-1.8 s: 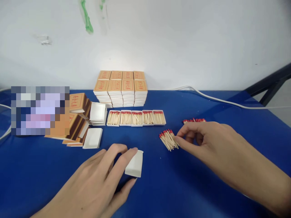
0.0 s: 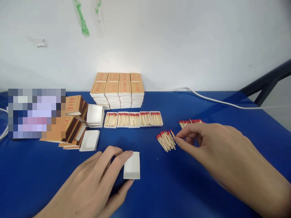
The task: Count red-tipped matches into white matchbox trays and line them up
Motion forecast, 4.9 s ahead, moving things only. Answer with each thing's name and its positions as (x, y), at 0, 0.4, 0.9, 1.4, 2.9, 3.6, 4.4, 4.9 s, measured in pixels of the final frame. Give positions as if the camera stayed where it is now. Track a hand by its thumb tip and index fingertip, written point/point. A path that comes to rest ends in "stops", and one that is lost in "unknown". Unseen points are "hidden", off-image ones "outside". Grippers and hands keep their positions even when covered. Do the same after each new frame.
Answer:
red-tipped match: hidden (183, 126) (179, 127) (176, 134) hidden hidden hidden hidden
red-tipped match: hidden hidden hidden hidden (182, 126) (185, 125) (173, 138) hidden
right hand: (175, 134)/(178, 142) (187, 128)/(185, 131) (187, 126)/(188, 136) (178, 135)/(180, 140) (188, 125)/(189, 131) (187, 125)/(190, 132) (174, 135)/(177, 143) (161, 135)/(177, 143)

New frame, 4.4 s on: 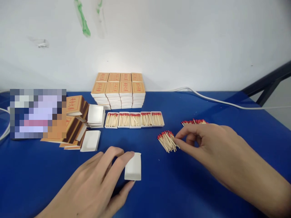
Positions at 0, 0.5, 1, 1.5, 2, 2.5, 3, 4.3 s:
white matchbox tray: (133, 167) (133, 167) (133, 168) (133, 173) (134, 182) (135, 178) (141, 178) (141, 178)
bunch of red-tipped matches: (167, 141) (167, 140) (160, 148) (157, 152) (156, 152) (156, 153) (153, 150) (153, 150)
left hand: (131, 174)/(136, 156) (133, 176)/(134, 157) (132, 176)/(131, 154) (134, 193)/(131, 153) (125, 187)/(132, 168) (124, 177)/(127, 173) (129, 179)/(131, 172) (134, 180)/(132, 175)
right hand: (175, 136)/(179, 144) (162, 135)/(178, 144) (159, 145)/(165, 154) (154, 149)/(162, 156) (156, 148)/(162, 155) (161, 147)/(164, 155) (153, 165)/(152, 177) (147, 175)/(146, 184)

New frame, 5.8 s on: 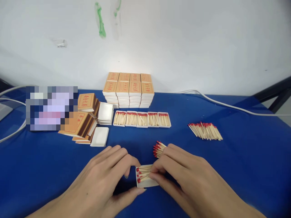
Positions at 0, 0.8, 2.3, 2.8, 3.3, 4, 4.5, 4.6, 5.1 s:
white matchbox tray: (147, 176) (147, 170) (147, 172) (147, 172) (147, 170) (148, 174) stops
left hand: (141, 179)/(137, 176) (131, 172)/(140, 165) (132, 175)/(140, 167) (134, 173)/(141, 167) (135, 173)/(141, 165) (138, 176)/(144, 169) (139, 178)/(140, 177) stops
right hand: (156, 166)/(156, 179) (164, 149)/(162, 153) (165, 156)/(164, 158) (169, 158)/(168, 169) (172, 156)/(170, 168) (151, 170)/(152, 180) (152, 174)/(153, 183) (151, 175)/(152, 182) (161, 152)/(163, 158)

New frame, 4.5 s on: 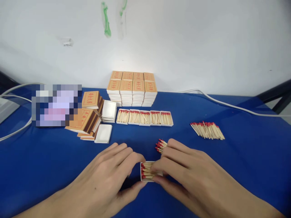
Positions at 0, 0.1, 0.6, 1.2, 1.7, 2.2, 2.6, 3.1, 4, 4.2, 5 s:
bunch of red-tipped matches: (161, 146) (161, 146) (165, 148) (166, 150) (165, 151) (164, 151) (161, 147) stops
left hand: (142, 174)/(143, 172) (142, 174)/(143, 174) (141, 175)/(143, 172) (140, 174)/(143, 171) (139, 174)/(143, 170) (139, 174)/(143, 171) (142, 173)/(143, 169) (141, 174)/(142, 172) (141, 173)/(138, 176) (141, 175)/(138, 178) (138, 171)/(142, 170)
right hand: (154, 170)/(156, 178) (153, 171)/(154, 178) (164, 149)/(166, 155) (166, 146)/(170, 147) (168, 145)/(172, 151) (167, 146)/(170, 151) (156, 165)/(157, 177) (161, 162)/(160, 175) (160, 161)/(159, 172) (159, 160)/(159, 172) (165, 160)/(157, 169)

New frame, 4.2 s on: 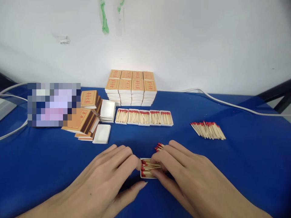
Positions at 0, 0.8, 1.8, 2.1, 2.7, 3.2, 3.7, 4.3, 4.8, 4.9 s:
bunch of red-tipped matches: (160, 147) (160, 147) (160, 147) (161, 149) (165, 152) (164, 151) (164, 150) (148, 170) stops
left hand: (139, 176)/(137, 180) (137, 172)/(141, 171) (136, 171)/(144, 165) (143, 175)/(147, 153) (140, 172)/(144, 162) (140, 173)/(143, 166) (139, 172)/(142, 163) (141, 171)/(144, 165) stops
right hand: (158, 161)/(158, 173) (164, 161)/(156, 170) (162, 160)/(160, 174) (158, 157)/(155, 162) (166, 150)/(168, 156) (169, 151)/(167, 158) (167, 147)/(166, 153) (161, 169)/(155, 176) (154, 165)/(155, 176) (153, 166)/(154, 175)

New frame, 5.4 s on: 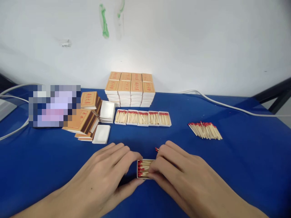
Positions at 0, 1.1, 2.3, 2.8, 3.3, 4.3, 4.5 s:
left hand: (140, 172)/(142, 166) (141, 173)/(140, 168) (140, 172)/(141, 163) (140, 172)/(141, 166) (138, 172)/(141, 162) (138, 174)/(142, 170) (138, 174)/(139, 173)
right hand: (155, 167)/(155, 177) (152, 163)/(156, 175) (156, 162)/(154, 171) (165, 164)/(154, 168) (165, 164)/(157, 170) (156, 162)/(155, 175) (159, 161)/(156, 172)

